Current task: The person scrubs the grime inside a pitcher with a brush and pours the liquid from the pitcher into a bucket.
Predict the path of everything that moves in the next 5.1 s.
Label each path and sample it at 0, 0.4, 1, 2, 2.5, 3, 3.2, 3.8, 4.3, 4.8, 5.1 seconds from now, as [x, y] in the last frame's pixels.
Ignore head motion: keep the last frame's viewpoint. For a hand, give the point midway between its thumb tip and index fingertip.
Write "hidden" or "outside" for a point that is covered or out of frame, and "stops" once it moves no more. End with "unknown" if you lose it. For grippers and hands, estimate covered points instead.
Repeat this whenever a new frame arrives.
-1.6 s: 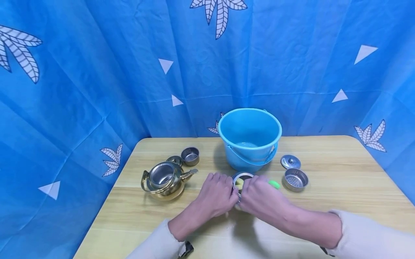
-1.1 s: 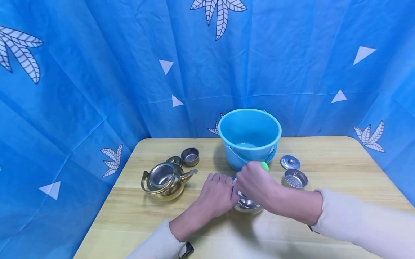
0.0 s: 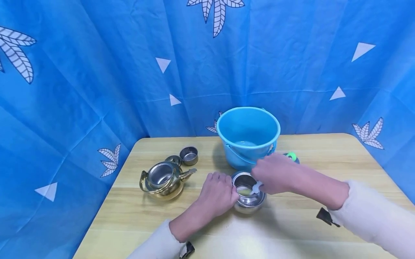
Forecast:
yellow sponge brush with green handle: [265, 180] [266, 181] [257, 185] [246, 168] [253, 170] [259, 174] [262, 175] [261, 176] [262, 175] [267, 175] [273, 174]
right hand: [261, 186] [259, 184] [254, 190] [240, 177] [247, 174] [253, 182] [253, 182] [258, 177] [260, 177] [264, 178] [272, 176]

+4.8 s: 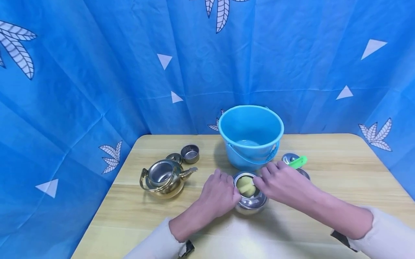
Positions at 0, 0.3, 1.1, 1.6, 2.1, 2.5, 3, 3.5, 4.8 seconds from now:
yellow sponge brush with green handle: [270, 176] [276, 176] [284, 174] [294, 172] [300, 172] [303, 175] [314, 178] [331, 181] [351, 191]
right hand: [267, 179] [275, 177] [285, 171] [291, 168] [300, 172] [303, 175] [313, 180] [333, 184] [359, 196]

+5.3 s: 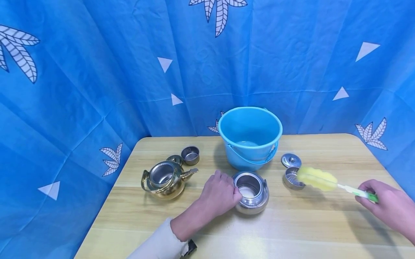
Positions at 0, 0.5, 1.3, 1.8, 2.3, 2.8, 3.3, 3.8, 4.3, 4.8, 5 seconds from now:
yellow sponge brush with green handle: [352, 191] [357, 193] [364, 201] [362, 205] [361, 207] stops
right hand: [359, 196] [363, 199] [370, 206] [365, 211] [362, 207] [342, 195] [311, 189] [286, 183] [267, 185] [261, 184] [262, 185]

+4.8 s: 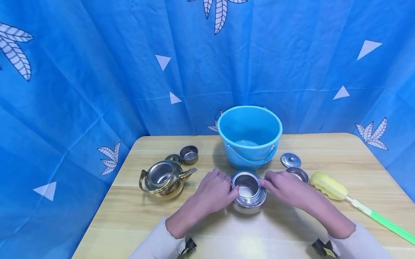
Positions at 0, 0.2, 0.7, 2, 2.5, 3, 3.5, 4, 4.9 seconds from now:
silver steel pitcher: [248, 192] [248, 192] [248, 192] [244, 191] [231, 185] [215, 172] [205, 154] [209, 130] [243, 107]
left hand: [229, 188] [229, 187] [228, 189] [222, 190] [209, 185] [194, 174] [183, 159] [186, 134] [223, 109]
right hand: [260, 184] [261, 185] [263, 188] [260, 191] [250, 188] [233, 177] [224, 159] [226, 138] [256, 117]

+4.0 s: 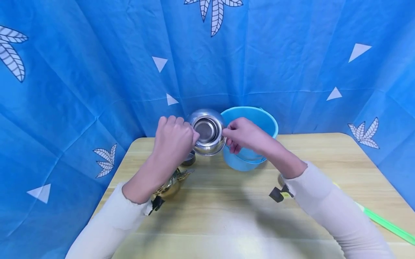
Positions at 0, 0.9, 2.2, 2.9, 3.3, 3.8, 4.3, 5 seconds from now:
silver steel pitcher: [206, 131] [240, 108] [251, 111] [253, 107] [255, 106] stops
left hand: [183, 134] [220, 110] [235, 122] [237, 118] stops
right hand: [223, 138] [253, 118] [264, 123] [266, 122] [270, 127] [270, 125] stops

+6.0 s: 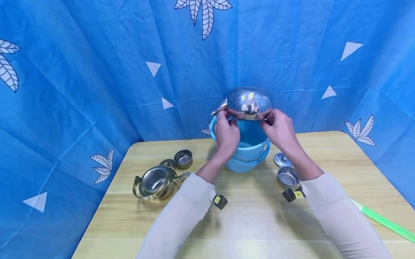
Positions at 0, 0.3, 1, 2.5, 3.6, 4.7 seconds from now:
silver steel pitcher: [249, 104] [249, 103] [250, 100] [249, 100] [248, 108] [245, 113]
left hand: [230, 114] [229, 114] [229, 111] [229, 110] [229, 123] [224, 126]
right hand: [261, 119] [261, 119] [262, 116] [263, 115] [264, 126] [262, 128]

